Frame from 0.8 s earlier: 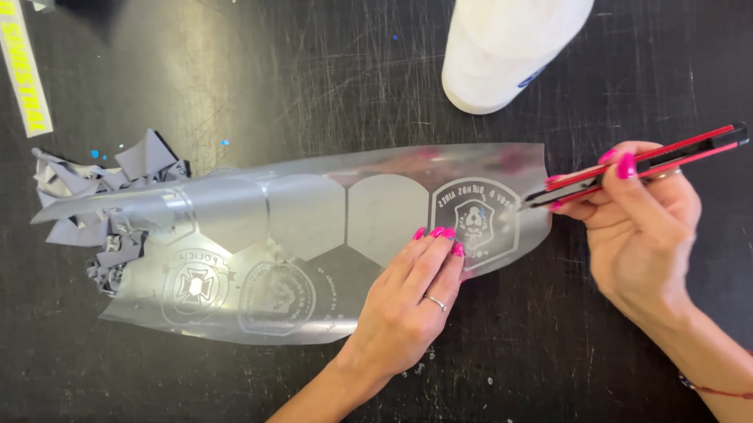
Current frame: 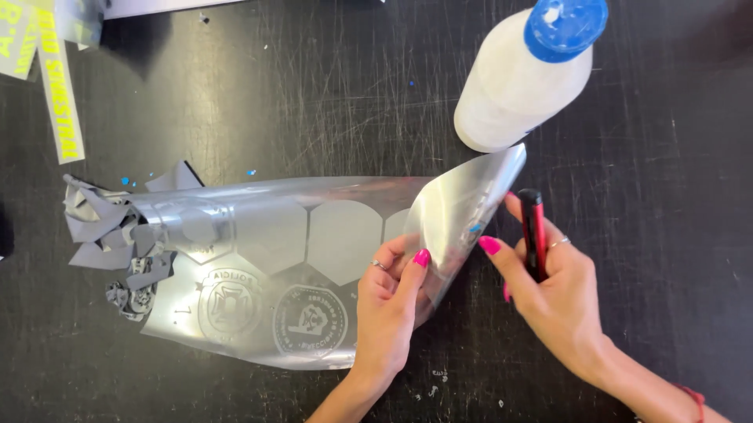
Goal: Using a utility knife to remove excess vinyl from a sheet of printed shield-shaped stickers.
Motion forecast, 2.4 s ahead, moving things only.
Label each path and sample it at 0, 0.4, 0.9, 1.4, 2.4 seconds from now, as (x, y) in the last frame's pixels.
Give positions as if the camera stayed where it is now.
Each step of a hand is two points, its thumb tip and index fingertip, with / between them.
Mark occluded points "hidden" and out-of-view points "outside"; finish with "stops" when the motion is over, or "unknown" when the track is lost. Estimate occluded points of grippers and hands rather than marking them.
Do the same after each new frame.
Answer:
red and black utility knife: (534, 235) (521, 243) (518, 246) (522, 251) (547, 227)
left hand: (422, 259)/(422, 240) (432, 262)/(435, 247) (424, 254)/(426, 238) (428, 265)/(431, 246) (409, 255)/(387, 271)
right hand: (490, 246)/(514, 297) (479, 242)/(498, 296) (505, 251)/(491, 240) (471, 251)/(483, 263) (571, 216)/(546, 216)

